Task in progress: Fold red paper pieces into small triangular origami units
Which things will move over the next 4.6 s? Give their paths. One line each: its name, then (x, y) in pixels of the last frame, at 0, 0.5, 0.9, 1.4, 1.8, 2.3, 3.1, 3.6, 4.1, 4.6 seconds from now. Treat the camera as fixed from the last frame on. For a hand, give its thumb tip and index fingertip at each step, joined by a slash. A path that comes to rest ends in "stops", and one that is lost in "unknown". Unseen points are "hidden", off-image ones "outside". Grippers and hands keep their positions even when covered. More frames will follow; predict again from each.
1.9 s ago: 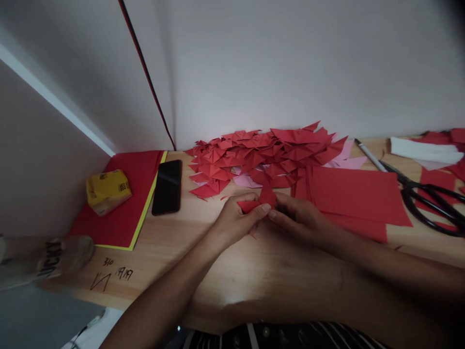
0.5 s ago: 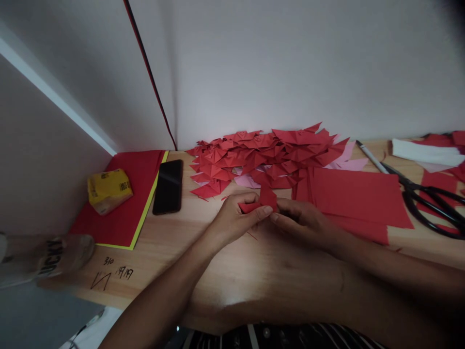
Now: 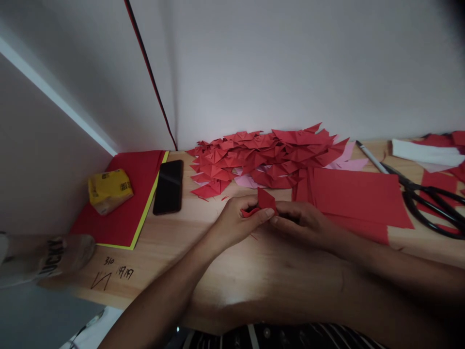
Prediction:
left hand: (277, 210)/(273, 219) (273, 207)/(264, 216) (270, 206)/(262, 210) (271, 206)/(262, 211) (276, 210)/(272, 217) (272, 206)/(262, 221) (272, 204)/(258, 220) (270, 203)/(258, 218) (271, 205)/(262, 219) (268, 203)/(257, 216)
right hand: (269, 221)/(268, 228) (270, 219)/(268, 227) (272, 213)/(276, 225) (270, 214)/(275, 226) (271, 217)/(269, 227) (269, 216)/(277, 228) (271, 213)/(281, 227) stops

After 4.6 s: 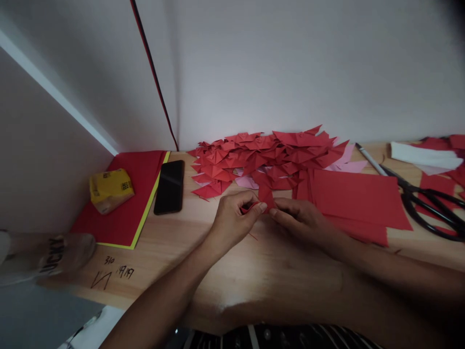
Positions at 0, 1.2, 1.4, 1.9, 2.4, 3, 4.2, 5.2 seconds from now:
folded red paper piece: (266, 199) (266, 198) (266, 198) (266, 196) (268, 198) (266, 198) (266, 200) (273, 214)
left hand: (269, 203)/(258, 216) (268, 203)/(258, 215) (269, 205)/(257, 218) (270, 202)/(261, 215) (271, 206)/(258, 219) (271, 206)/(254, 221) (274, 207)/(265, 211) (257, 205)/(269, 206)
right hand: (268, 212)/(280, 224) (272, 211)/(278, 223) (271, 213)/(279, 225) (272, 209)/(281, 223) (271, 212)/(279, 224) (270, 213)/(284, 225) (272, 208)/(281, 223) (273, 209)/(274, 209)

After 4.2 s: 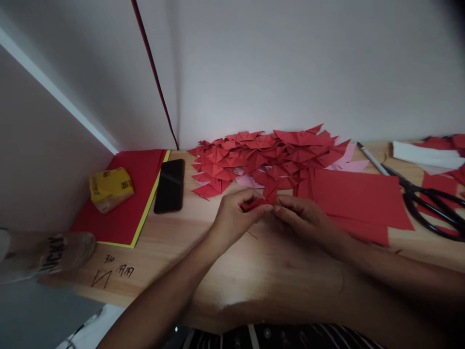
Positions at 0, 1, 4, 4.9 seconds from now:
folded red paper piece: (267, 199) (274, 213) (275, 206) (274, 200)
left hand: (274, 206)/(265, 210) (257, 204)/(269, 206) (270, 213)/(269, 209) (264, 202)/(273, 196)
right hand: (272, 207)/(281, 222) (273, 208)/(274, 208) unknown

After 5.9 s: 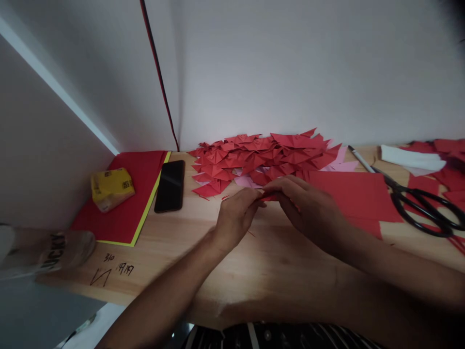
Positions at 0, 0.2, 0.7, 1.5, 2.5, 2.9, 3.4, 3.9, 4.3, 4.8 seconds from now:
folded red paper piece: (270, 196) (269, 198) (267, 201) (262, 199) (263, 202) (263, 203) (266, 198) (268, 203) stops
left hand: (263, 201)/(268, 197) (262, 200)/(269, 197) (258, 200)/(267, 198) (259, 200)/(265, 197) (259, 201)/(267, 200) (259, 202)/(267, 200) (257, 199)/(265, 197) (258, 203)/(269, 201) (258, 201)/(269, 201) (260, 205)/(270, 207)
right hand: (278, 193)/(265, 192) (275, 193)/(265, 193) (274, 195)/(268, 195) (273, 198)/(266, 199) (272, 198)/(269, 200) (273, 200)/(267, 198) (276, 194)/(266, 193) (271, 196)/(264, 194) (272, 198)/(263, 192) (273, 202)/(264, 202)

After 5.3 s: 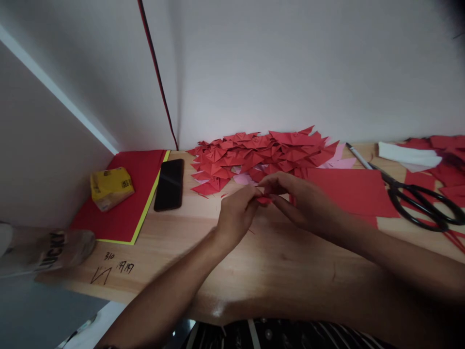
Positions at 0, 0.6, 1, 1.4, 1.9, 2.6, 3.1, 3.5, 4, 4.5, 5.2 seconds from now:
folded red paper piece: (264, 199) (259, 185) (260, 187) (261, 187) (260, 194) (262, 199) (265, 199) (267, 200) (264, 201) (264, 200) (263, 190)
left hand: (260, 198)/(264, 198) (264, 194)/(257, 186) (265, 197)/(259, 188) (267, 196)/(261, 192) (264, 196)/(264, 200) (264, 198)/(271, 195) (261, 196)/(268, 199) (262, 197)/(266, 206) (259, 199)/(264, 205) (259, 199)/(264, 202) (254, 194)/(258, 194)
right hand: (271, 197)/(262, 189) (266, 191)/(266, 171) (262, 194)/(266, 194) (264, 195)/(268, 196) (268, 191)/(267, 190) (268, 195)/(266, 194) (269, 193)/(268, 196) (269, 190)/(267, 191) (267, 193)/(266, 199) (269, 193)/(266, 198) (274, 190)/(275, 194)

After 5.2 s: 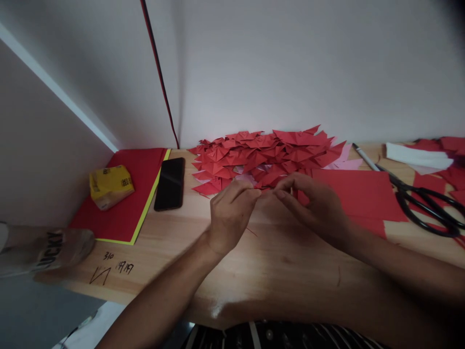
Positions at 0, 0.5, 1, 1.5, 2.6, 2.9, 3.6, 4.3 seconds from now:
folded red paper piece: (267, 191) (278, 188) (281, 190) (280, 189) (265, 189) stops
left hand: (257, 196)/(262, 196) (266, 205)/(271, 207) (268, 208)/(275, 210) (268, 201)/(271, 202) (265, 198)/(250, 189) (267, 198)/(252, 188) (266, 199)/(264, 206) (265, 199)/(264, 205)
right hand: (278, 192)/(278, 196) (272, 199)/(276, 206) (272, 194)/(276, 203) (276, 189)/(278, 201) (266, 198)/(269, 202) (268, 197)/(269, 201) (267, 202)/(268, 203) (270, 200)/(268, 202)

